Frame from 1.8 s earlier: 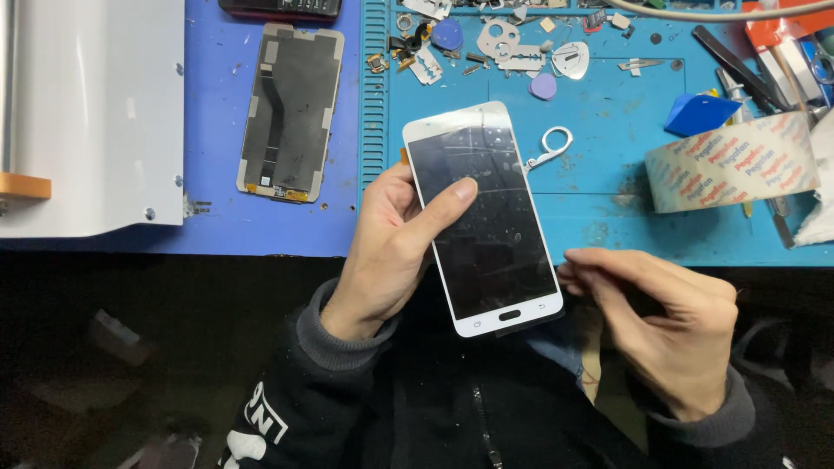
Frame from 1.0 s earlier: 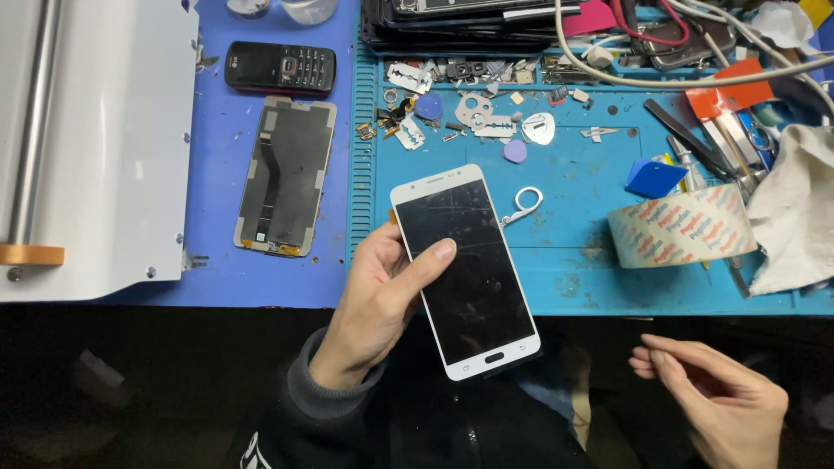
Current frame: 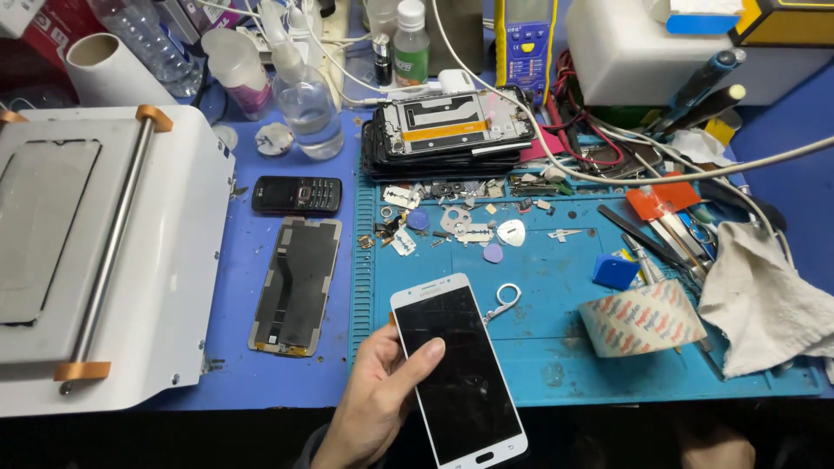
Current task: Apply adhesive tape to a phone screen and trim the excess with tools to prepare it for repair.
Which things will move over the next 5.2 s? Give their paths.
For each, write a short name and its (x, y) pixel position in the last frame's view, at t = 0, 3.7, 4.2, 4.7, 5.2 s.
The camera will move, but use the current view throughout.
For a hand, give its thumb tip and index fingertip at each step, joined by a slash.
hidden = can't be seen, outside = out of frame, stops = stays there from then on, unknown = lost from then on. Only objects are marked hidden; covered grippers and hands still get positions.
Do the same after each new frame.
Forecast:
right hand: (696, 443)/(706, 450) (739, 393)/(757, 391) unknown

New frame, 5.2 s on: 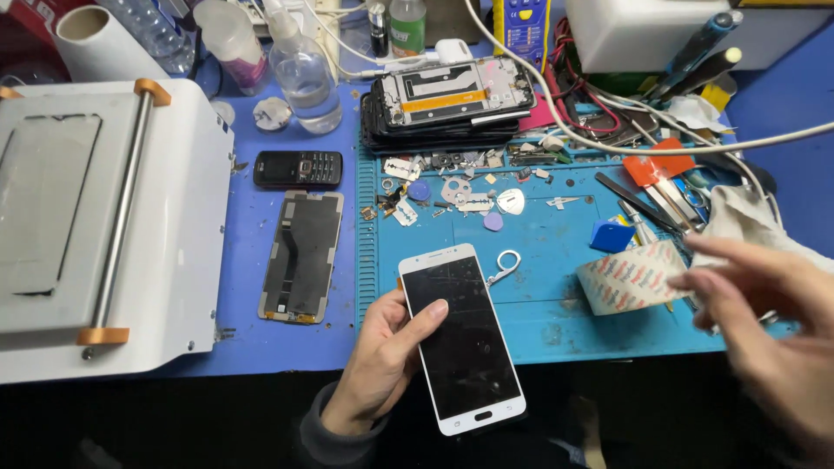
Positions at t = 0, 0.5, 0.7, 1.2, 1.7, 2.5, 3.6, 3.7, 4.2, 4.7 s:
white Samsung phone screen: (461, 339) (466, 345) (462, 341) (476, 345) (483, 349) (449, 305) (450, 304) (450, 303) (434, 293) (436, 299)
left hand: (440, 312)/(458, 296) (454, 318)/(461, 300) (453, 316)/(460, 298) (469, 327)/(473, 305) (474, 331)/(480, 304) (436, 291)/(435, 280) (438, 295)/(437, 276) (440, 295)/(435, 283) (423, 284)/(420, 270) (416, 283)/(418, 272)
right hand: (694, 283)/(696, 235) (527, 323)/(527, 255) (528, 301)/(516, 270) (511, 296)/(508, 319) (513, 283)/(508, 314) (508, 298)/(479, 300) (498, 318)/(492, 321) (502, 307)/(491, 314) (482, 322)/(485, 321) (516, 297)/(480, 315)

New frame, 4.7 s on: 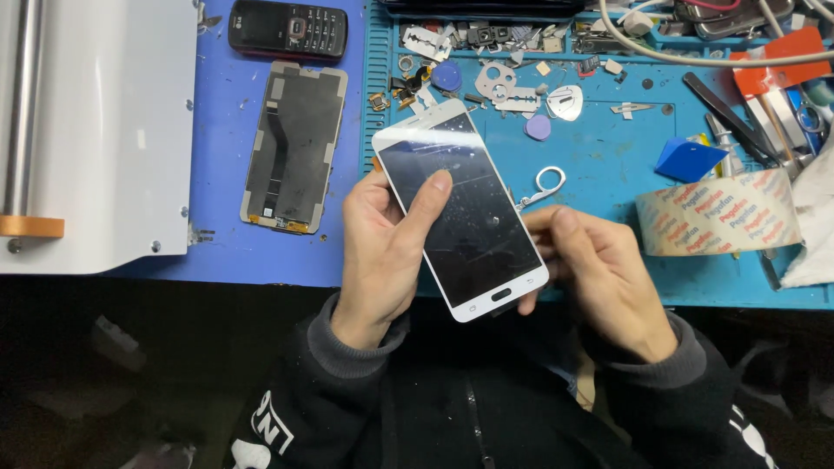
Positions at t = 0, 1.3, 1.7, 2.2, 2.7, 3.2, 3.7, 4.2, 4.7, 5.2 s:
white Samsung phone screen: (460, 210) (497, 337) (459, 311) (455, 311) (438, 313) (430, 323) (435, 333) (434, 334) (432, 335) (438, 342)
small silver folding scissors: (526, 201) (526, 201) (526, 201) (532, 196) (544, 233) (549, 289) (544, 291) stops
left hand: (441, 187)/(442, 174) (505, 363)/(525, 303) (469, 278)/(488, 241) (459, 267)/(483, 226) (451, 261)/(480, 239) (457, 280)/(499, 240) (471, 291)/(515, 271) (469, 289)/(500, 278) (469, 293)/(500, 283) (479, 302)/(503, 299)
right hand: (560, 216)/(507, 233) (526, 313)/(532, 306) (543, 249)/(535, 193) (562, 238)/(553, 180) (560, 271)/(561, 229) (551, 343)/(552, 315) (548, 338)/(547, 312) (552, 329)/(540, 300) (554, 342)/(541, 310) (549, 334)/(536, 303)

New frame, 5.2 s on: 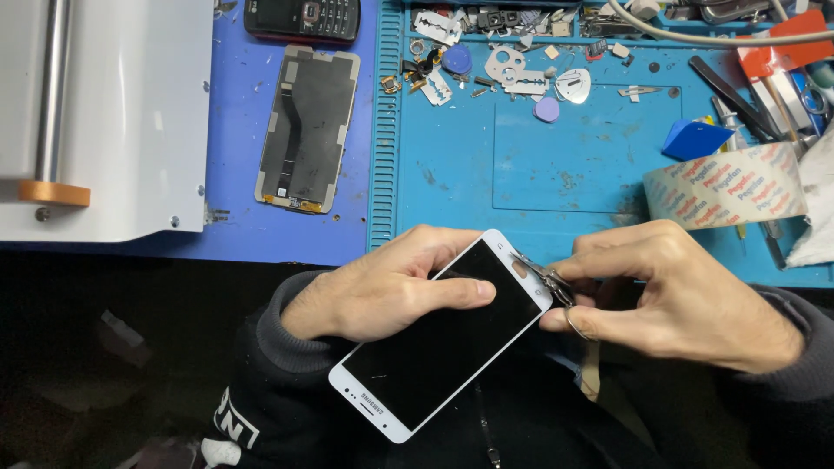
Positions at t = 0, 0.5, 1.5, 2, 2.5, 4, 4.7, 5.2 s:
white Samsung phone screen: (442, 335) (445, 335) (450, 341) (448, 336) (446, 339) (434, 363) (442, 341) (447, 326)
small silver folding scissors: (549, 278) (552, 278) (552, 282) (552, 274) (547, 279) (548, 295) (546, 203) (512, 189)
left hand: (484, 294)/(509, 291) (484, 295)/(515, 288) (494, 307)/(514, 309) (491, 297)/(500, 306) (488, 301)/(513, 300) (483, 330)/(484, 341) (479, 279)/(506, 286) (454, 267)/(499, 246)
right hand: (556, 327)/(543, 296) (555, 325)/(549, 301) (562, 335)/(551, 297) (556, 321)/(560, 301) (558, 330)/(552, 305) (562, 353)/(555, 329) (567, 239)/(556, 193) (534, 210)/(538, 149)

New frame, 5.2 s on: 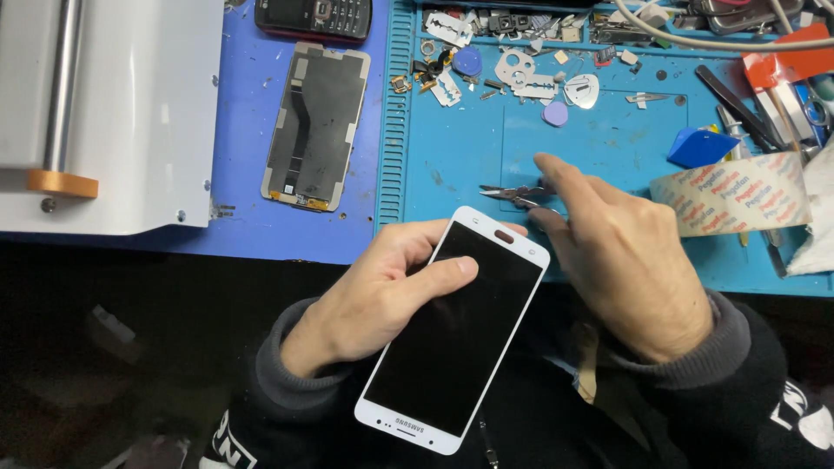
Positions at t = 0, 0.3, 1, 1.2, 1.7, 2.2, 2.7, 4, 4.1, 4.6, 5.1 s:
white Samsung phone screen: (453, 330) (466, 342) (476, 317) (480, 318) (405, 314) (398, 254) (445, 216) (472, 210) stops
small silver folding scissors: (517, 195) (518, 194) (518, 194) (518, 194) (518, 194) (525, 200) (571, 208) (529, 222) (527, 221) (546, 216) (538, 219)
left hand: (462, 271)/(506, 252) (479, 280)/(483, 303) (480, 253)/(504, 267) (491, 255)/(509, 285) (389, 282)/(406, 256) (388, 214)/(390, 195) (418, 176)/(426, 152) (515, 230)/(520, 210) (515, 234)/(516, 218) (436, 193)/(437, 172) (513, 225)/(505, 203)
right hand: (540, 218)/(547, 157) (524, 232)/(511, 220) (538, 233)/(542, 230) (557, 203)/(543, 231) (575, 283)/(572, 259) (564, 237)/(548, 187) (584, 245)/(589, 201) (551, 226)/(528, 176) (554, 223)/(530, 178) (551, 243)/(563, 171) (539, 251)/(549, 177)

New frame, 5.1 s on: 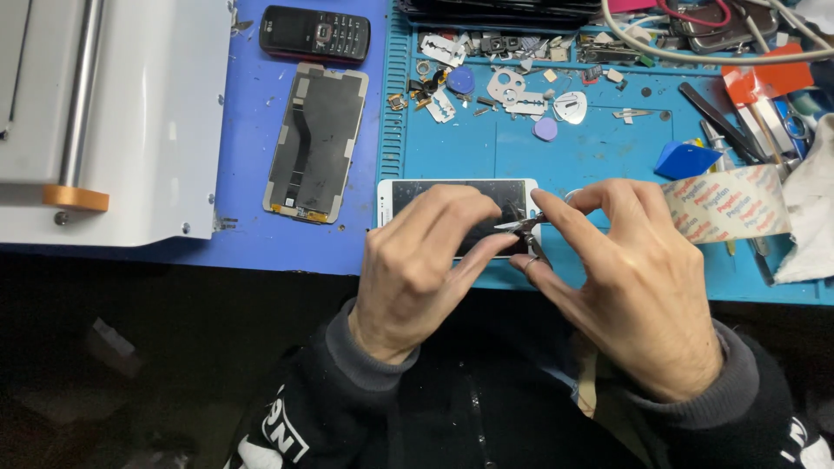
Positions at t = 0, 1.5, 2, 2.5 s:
small silver folding scissors: (526, 227) (553, 317) outside outside
left hand: (503, 233)/(494, 212) (479, 261)/(480, 251) (492, 299)/(493, 277) (514, 320)/(554, 291)
right hand: (530, 259)/(537, 189) (568, 336)/(553, 286) outside (767, 400)/(697, 389)

